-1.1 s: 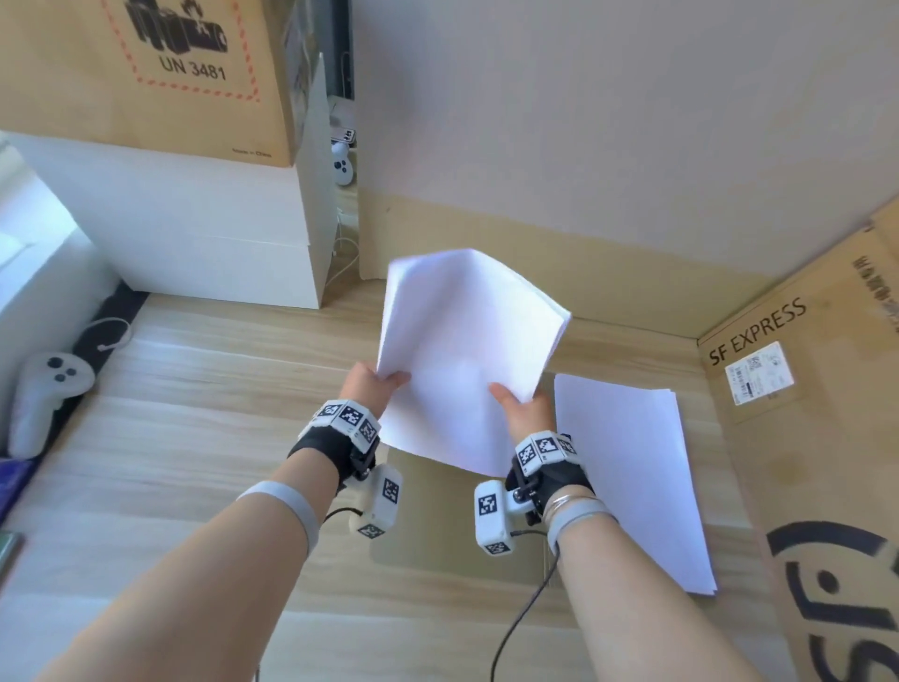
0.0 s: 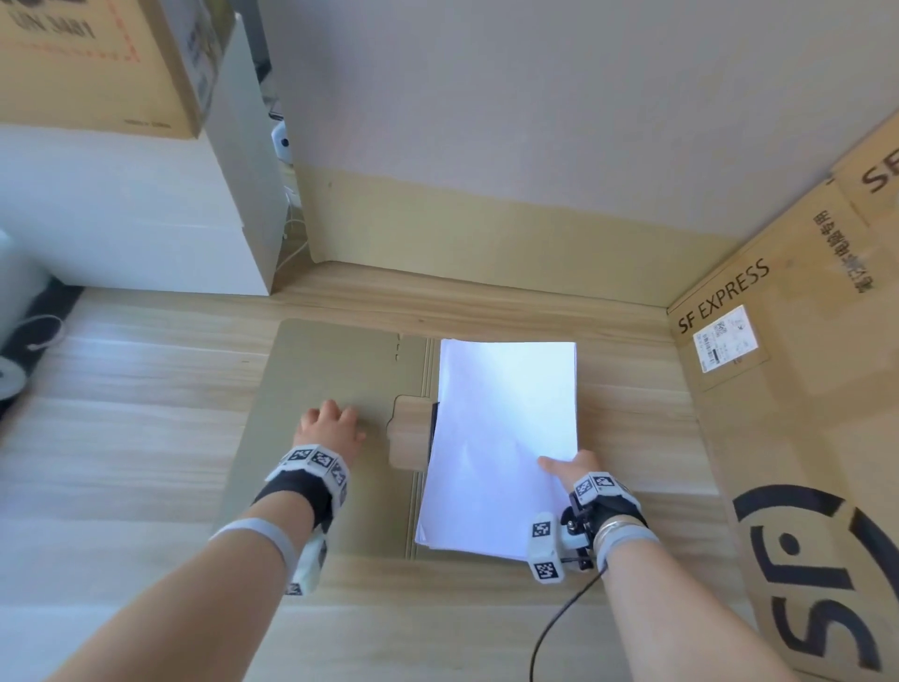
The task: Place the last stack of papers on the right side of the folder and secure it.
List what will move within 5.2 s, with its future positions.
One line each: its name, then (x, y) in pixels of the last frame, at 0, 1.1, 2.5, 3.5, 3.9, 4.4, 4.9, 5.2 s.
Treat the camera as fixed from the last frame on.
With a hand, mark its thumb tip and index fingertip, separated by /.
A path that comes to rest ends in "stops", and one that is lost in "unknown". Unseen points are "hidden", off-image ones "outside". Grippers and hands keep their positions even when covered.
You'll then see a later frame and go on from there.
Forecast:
left hand: (359, 430)/(350, 419) (438, 422)/(438, 402) (443, 430)/(447, 405) (451, 424)/(436, 371) (453, 426)/(434, 372) (452, 421)/(435, 369) (448, 425)/(463, 373) (445, 426)/(443, 377)
right hand: (541, 462)/(575, 462) (555, 453)/(589, 450) (544, 450)/(573, 447) (561, 425)/(565, 414) (543, 392)/(565, 353) (537, 390)/(552, 353) (552, 420)/(571, 398) (554, 441)/(574, 410)

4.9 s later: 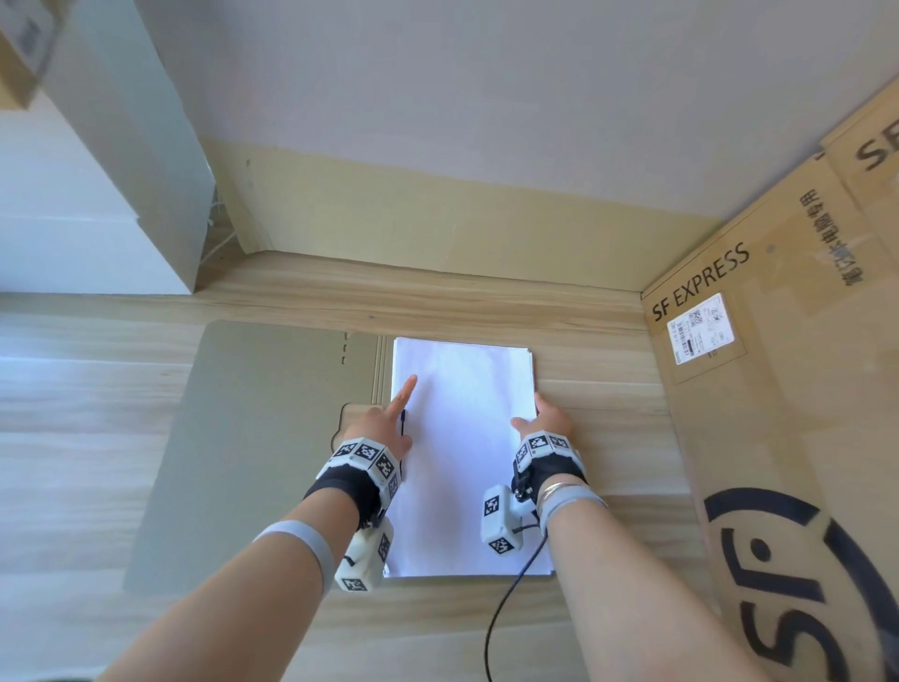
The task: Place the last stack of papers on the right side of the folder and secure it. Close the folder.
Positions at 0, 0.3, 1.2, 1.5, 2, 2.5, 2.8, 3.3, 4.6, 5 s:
olive-brown clip folder: (358, 454) (358, 454) (358, 454) (358, 454) (353, 456) (340, 452) (386, 459) (459, 428) (442, 450) (413, 439)
left hand: (401, 436)/(418, 377) (398, 437)/(396, 381) (271, 460)/(261, 412) (255, 450)/(185, 405) (172, 434)/(162, 403) (197, 389)/(214, 339) (380, 394)/(381, 322) (550, 447)/(541, 371) (382, 446)/(373, 425) (343, 449)/(336, 415)
right hand: (518, 422)/(538, 397) (519, 445)/(541, 409) (498, 468)/(541, 434) (493, 476)/(541, 439) (502, 482)/(542, 438) (515, 498)/(545, 434) (516, 496)/(535, 445) (562, 451)/(532, 470) (514, 486)/(528, 447) (485, 452)/(497, 419)

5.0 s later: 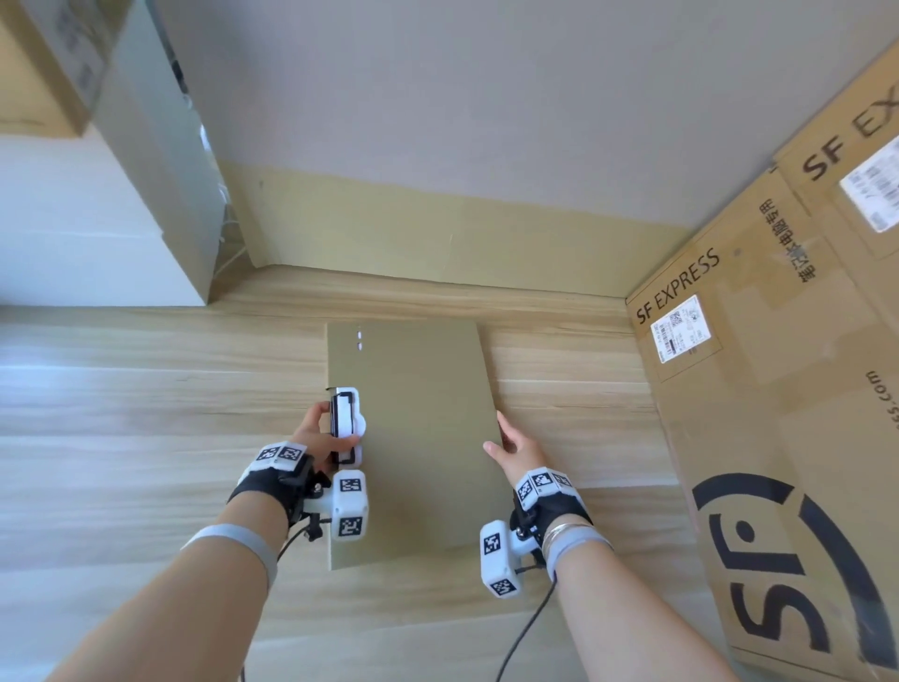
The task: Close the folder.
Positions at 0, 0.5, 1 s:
olive-brown clip folder: (416, 439) (349, 373) (345, 376)
left hand: (351, 447)/(343, 414) (289, 370)/(288, 362) (273, 387)/(264, 352)
right hand: (485, 447)/(494, 417) (416, 391)/(437, 377) (403, 393)/(423, 389)

